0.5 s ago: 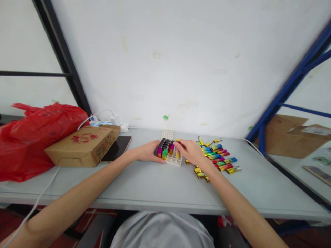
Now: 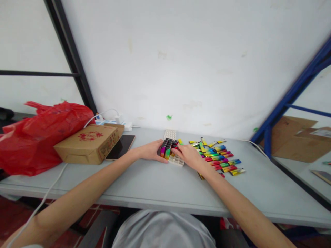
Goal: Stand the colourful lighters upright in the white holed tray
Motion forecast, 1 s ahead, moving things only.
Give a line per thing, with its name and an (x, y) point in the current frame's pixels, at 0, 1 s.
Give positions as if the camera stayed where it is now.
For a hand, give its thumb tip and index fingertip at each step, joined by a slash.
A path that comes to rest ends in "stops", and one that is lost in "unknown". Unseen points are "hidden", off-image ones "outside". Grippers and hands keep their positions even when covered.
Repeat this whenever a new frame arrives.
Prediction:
right hand: (172, 150)/(175, 153) (184, 146)/(186, 146)

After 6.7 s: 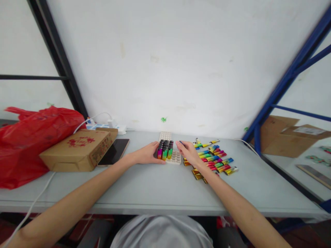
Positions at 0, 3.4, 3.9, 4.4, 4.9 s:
blue and gold lighter: (182, 144) (168, 155) stops
gold metallic lighter: hidden (189, 142) (186, 143) (183, 144) (178, 150)
right hand: (175, 142)/(180, 152) (188, 135)/(189, 137) (184, 137)/(188, 148) (182, 137)/(181, 148) (177, 143)/(179, 147)

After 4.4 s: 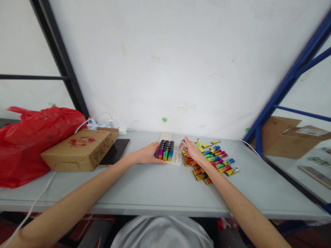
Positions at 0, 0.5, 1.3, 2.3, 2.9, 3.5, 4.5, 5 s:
gold metallic lighter: (184, 144) (178, 151) (176, 150) (175, 149) (175, 149) (175, 149) (175, 149) hidden
green and gold lighter: hidden hidden hidden (197, 145) (198, 143) (195, 142) (186, 144) (180, 152)
right hand: (182, 137)/(181, 148) (177, 143)/(179, 148) (174, 147)/(177, 151) (195, 146)/(192, 145) (193, 139)/(193, 135) (192, 134)/(193, 137) (180, 142)/(186, 148) (177, 146)/(184, 152)

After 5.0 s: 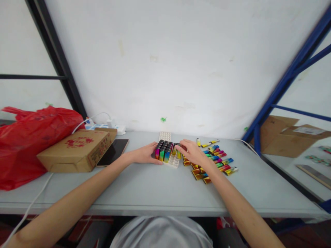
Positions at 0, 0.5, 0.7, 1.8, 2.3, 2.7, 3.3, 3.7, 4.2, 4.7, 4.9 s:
blue and gold lighter: hidden hidden hidden (188, 143) (188, 139) (187, 143) (184, 145) (186, 143) (178, 153) (174, 152) (174, 153)
right hand: (175, 146)/(183, 152) (174, 148)/(180, 154) (173, 151)/(179, 156) (196, 151)/(195, 148) (191, 139)/(191, 138) (189, 135)/(187, 138) (178, 141)/(186, 149) (180, 141)/(186, 148) (176, 146)/(178, 150) (174, 152)/(175, 152) (174, 152)/(176, 151)

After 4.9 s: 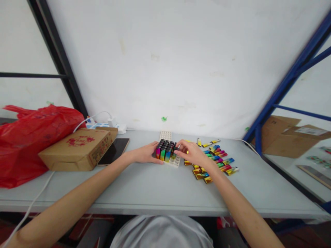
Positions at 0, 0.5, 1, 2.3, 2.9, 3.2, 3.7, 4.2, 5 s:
silver and gold lighter: (199, 142) (199, 142) (199, 142) (186, 142) (187, 140) (187, 140) (188, 139) (180, 153) (173, 156)
right hand: (174, 151)/(176, 150) (203, 138)/(201, 137) (198, 143)/(197, 145) (180, 141)/(189, 148) (183, 141)/(186, 146) (182, 139)/(187, 146) (182, 139)/(185, 143) (176, 146)/(178, 149) (188, 138)/(187, 138)

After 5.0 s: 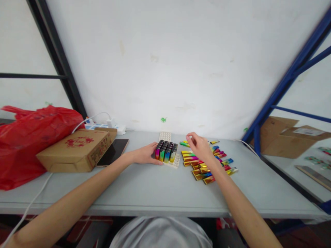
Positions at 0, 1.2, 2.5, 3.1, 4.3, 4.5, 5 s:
right hand: (187, 138)/(186, 139) (213, 142)/(211, 142) (216, 149)/(218, 147) (210, 154)/(216, 144) (189, 141)/(188, 139) (187, 142)/(187, 132) (182, 139)/(182, 144)

